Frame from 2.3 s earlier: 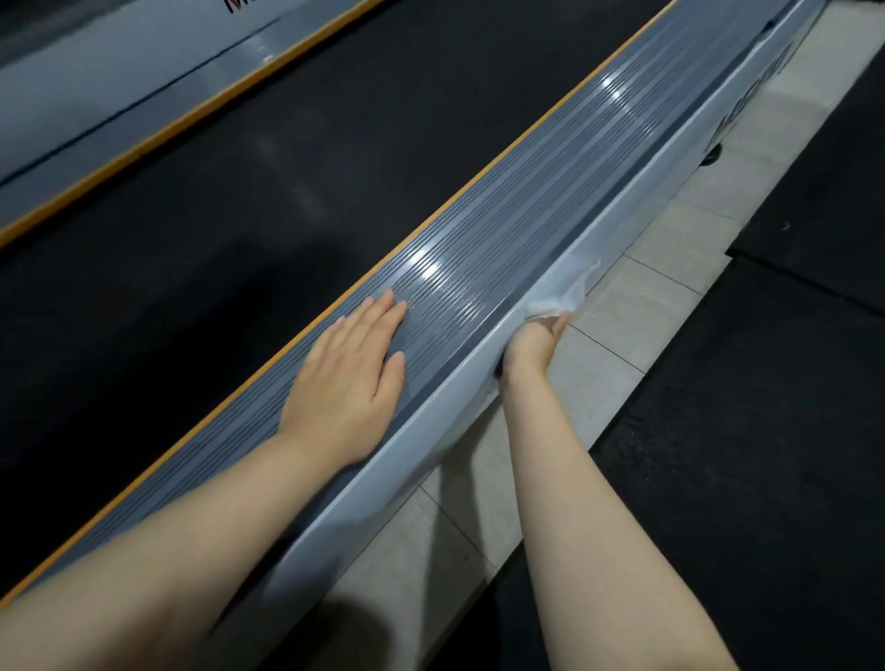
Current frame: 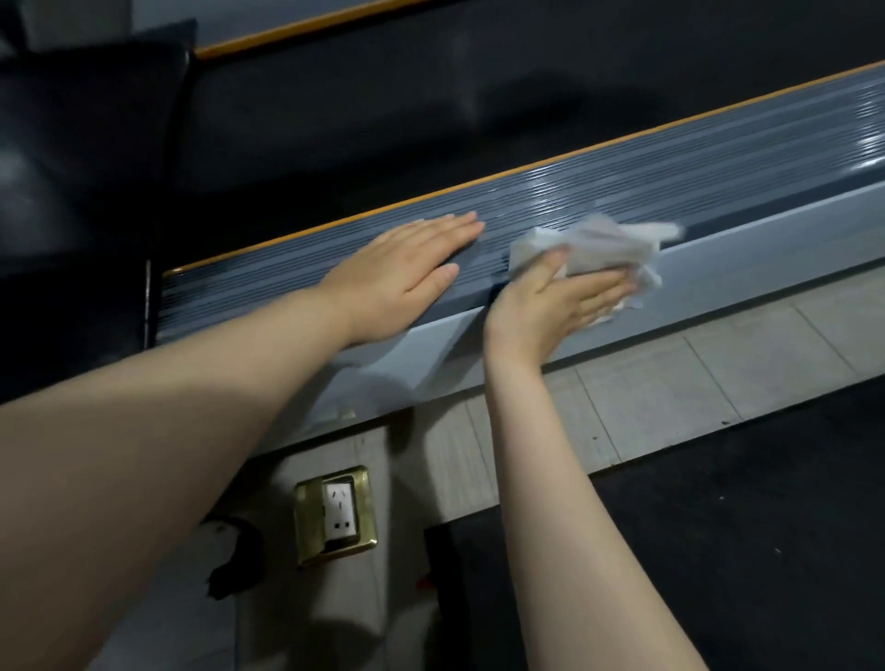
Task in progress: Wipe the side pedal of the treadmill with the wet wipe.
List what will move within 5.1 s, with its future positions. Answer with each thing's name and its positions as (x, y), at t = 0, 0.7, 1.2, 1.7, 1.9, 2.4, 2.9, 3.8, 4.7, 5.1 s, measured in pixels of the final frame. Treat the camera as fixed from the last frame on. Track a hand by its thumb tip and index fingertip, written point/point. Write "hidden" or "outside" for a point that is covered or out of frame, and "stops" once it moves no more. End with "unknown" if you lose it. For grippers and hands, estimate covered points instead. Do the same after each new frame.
white wet wipe: (595, 252) (488, 356) (460, 356) (367, 400) (369, 443) (648, 201) (813, 138) outside outside outside
left hand: (451, 264)/(476, 223) (361, 288)/(390, 246) (362, 287)/(390, 244) (359, 285)/(390, 246) (359, 286)/(389, 245) (412, 256)/(421, 243) (700, 150)/(702, 115) (721, 154)/(742, 137) outside outside
right hand: (554, 267)/(615, 288) (481, 358)/(495, 363) (473, 329)/(481, 355) (376, 348)/(394, 372) (374, 412)/(376, 410) (642, 221)/(636, 229) (796, 160)/(769, 164) outside outside outside

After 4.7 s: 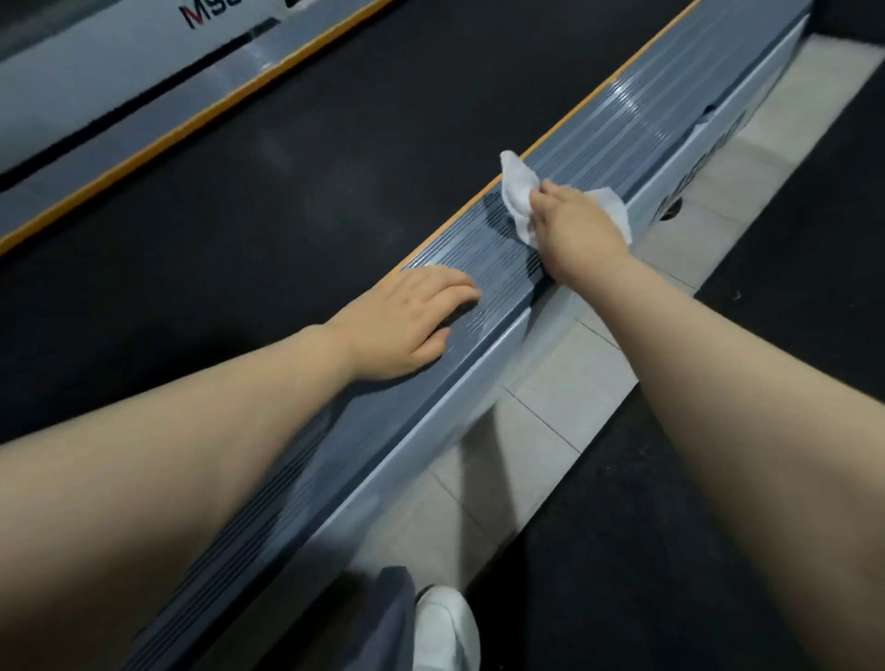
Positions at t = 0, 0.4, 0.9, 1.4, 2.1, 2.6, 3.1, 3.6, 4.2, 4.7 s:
white wet wipe: (553, 205) (540, 211) (611, 158) (650, 106) (689, 30) outside outside (725, 16) (725, 42) (789, 2)
left hand: (441, 330)/(463, 299) (478, 199)/(486, 180) (473, 200)/(491, 178) (463, 198)/(464, 180) (569, 135)/(547, 138) (638, 107)/(623, 90) (641, 110)/(636, 94) (636, 109)/(625, 94) (570, 192)/(526, 187) (574, 197)/(527, 192)
right hand: (545, 233)/(538, 210) (521, 233)/(522, 193) (580, 177)/(596, 144) (618, 117)/(635, 97) (664, 48)/(673, 21) outside (753, 14)/outside (711, 27)/(703, 5) (720, 58)/(708, 38) (779, 11)/outside

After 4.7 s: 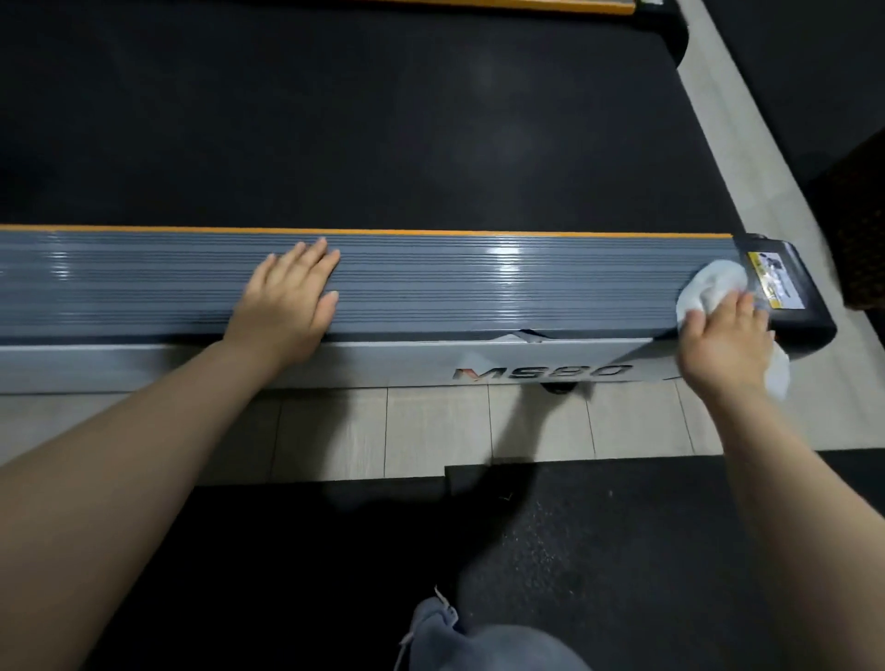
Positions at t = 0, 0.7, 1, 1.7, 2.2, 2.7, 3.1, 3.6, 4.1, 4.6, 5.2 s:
white wet wipe: (726, 311) (584, 306) (241, 305) (95, 312) (176, 358) (251, 334) (316, 376) (373, 374) (435, 375) (501, 340) (460, 389)
left hand: (331, 298)/(330, 262) (182, 317)/(145, 275) (120, 316)/(143, 283) outside/(6, 255) outside (192, 332)/(210, 286) (190, 341)/(209, 289) (199, 346)/(214, 289) (236, 345)/(212, 288) (369, 353)/(372, 284) (364, 350)/(374, 280)
right hand: (700, 310)/(741, 297) (554, 313)/(570, 280) (224, 329)/(206, 285) (87, 356)/(28, 332) (196, 384)/(133, 387) (244, 392)/(193, 375) (329, 406)/(283, 399) (389, 400)/(347, 397) (460, 394)/(426, 386) (482, 360)/(492, 355) (490, 406)/(472, 380)

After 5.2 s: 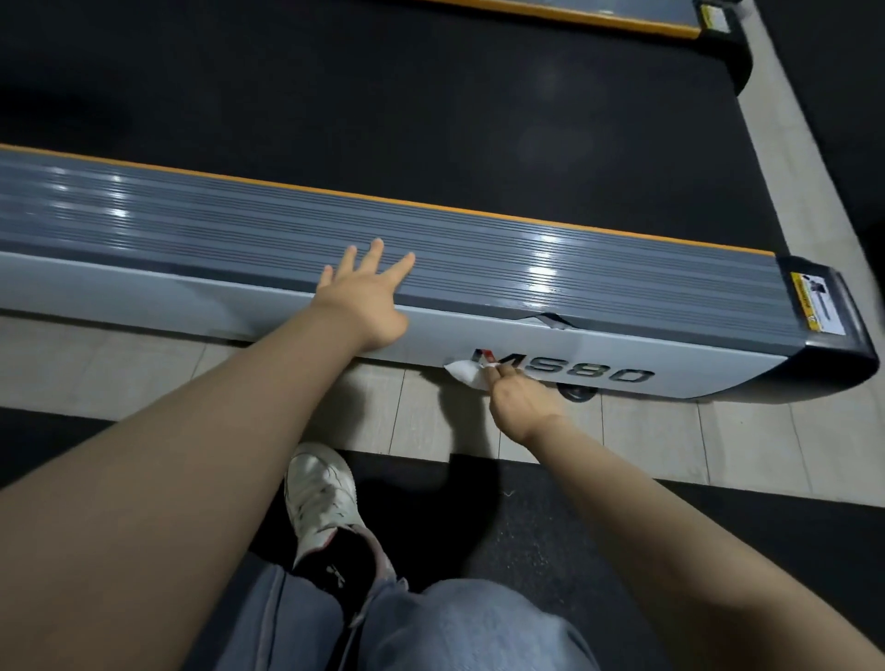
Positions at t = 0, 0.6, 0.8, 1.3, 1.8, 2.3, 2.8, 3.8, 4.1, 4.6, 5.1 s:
white wet wipe: (477, 371) (521, 366) (528, 361) (605, 369) (560, 383) (634, 382) (690, 344) (666, 393) (750, 365) (772, 293) (822, 312)
left hand: (391, 311)/(410, 247) (395, 307)/(411, 247) (409, 307)/(414, 247) (528, 321)/(568, 279) (576, 306)/(595, 295) (646, 297)/(661, 267) (639, 286)/(637, 248) (637, 284)/(637, 248) (637, 286)/(636, 249) (638, 289)/(616, 264) (768, 272)/(771, 255)
right hand: (505, 391)/(490, 365) (544, 357)/(547, 357) (553, 363)/(555, 353) (632, 370)/(627, 361) (580, 386)/(583, 377) (660, 381)/(664, 377) (702, 340)/(708, 330) (698, 396)/(701, 385) (754, 373)/(757, 362) (766, 305)/(775, 278) (810, 317)/(814, 297)

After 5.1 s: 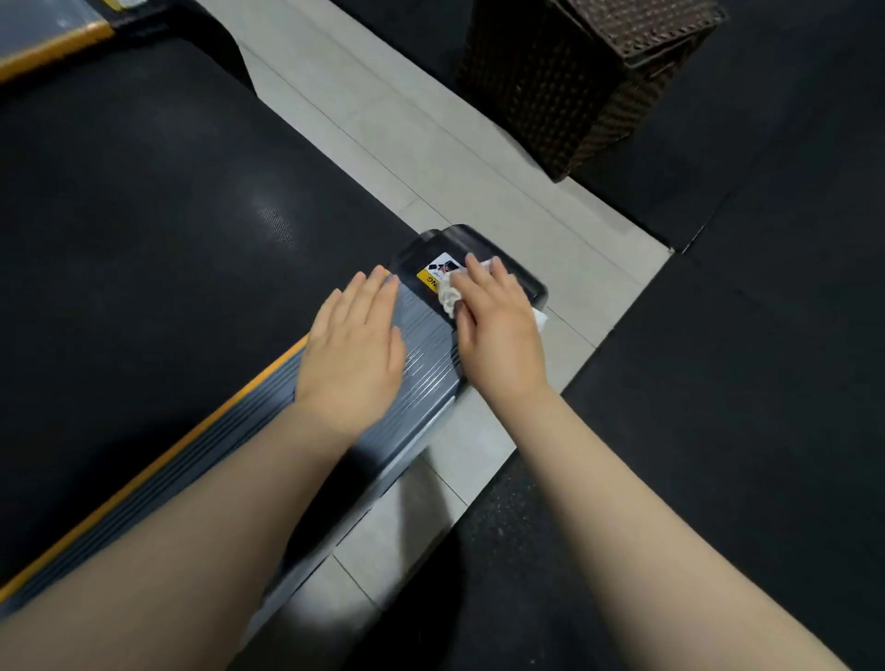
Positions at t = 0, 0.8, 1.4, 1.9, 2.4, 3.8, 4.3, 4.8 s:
white wet wipe: (470, 295) (448, 241) (495, 254) (519, 318) (521, 277) hidden (512, 364) (505, 242)
left hand: (392, 323)/(386, 277) (423, 311)/(425, 280) (428, 314)/(428, 275) (424, 312)/(429, 274) (428, 307)/(434, 271) (424, 309)/(435, 272) stops
right hand: (465, 310)/(454, 282) (440, 253)/(427, 225) (494, 241)/(474, 253) (505, 306)/(499, 310) (537, 278)/(523, 252) unknown

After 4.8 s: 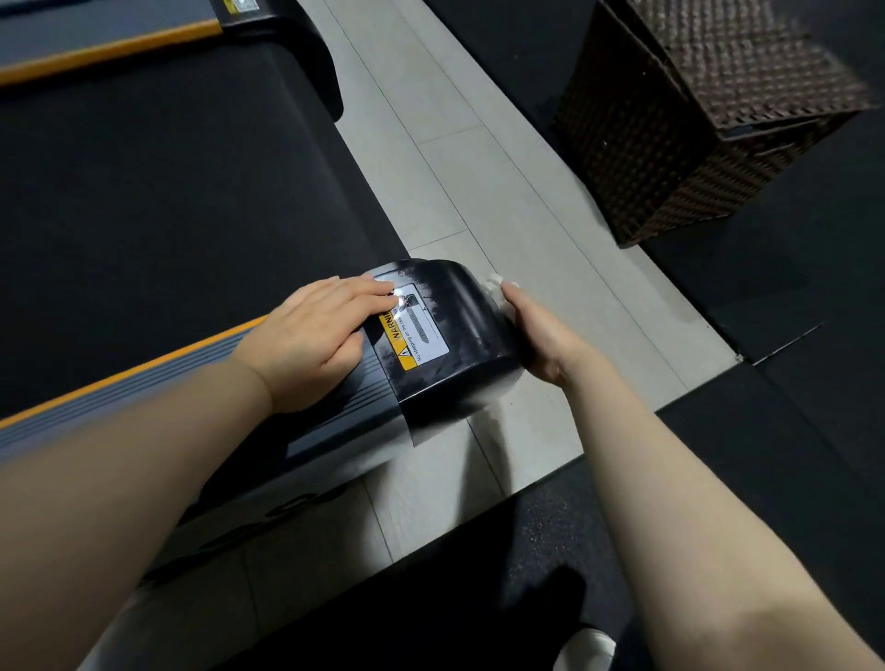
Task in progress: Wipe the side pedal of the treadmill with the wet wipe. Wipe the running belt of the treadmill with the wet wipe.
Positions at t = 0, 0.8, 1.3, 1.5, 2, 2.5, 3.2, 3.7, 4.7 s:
white wet wipe: (498, 291) (499, 295) (542, 384) (627, 391) outside hidden hidden hidden outside
left hand: (351, 329)/(392, 302) (352, 330)/(389, 303) (352, 336)/(387, 301) (369, 340)/(385, 301) outside/(834, 267) unknown
right hand: (496, 283)/(472, 292) (481, 302)/(470, 320) (557, 370)/(541, 373) (640, 359)/(618, 371) outside unknown

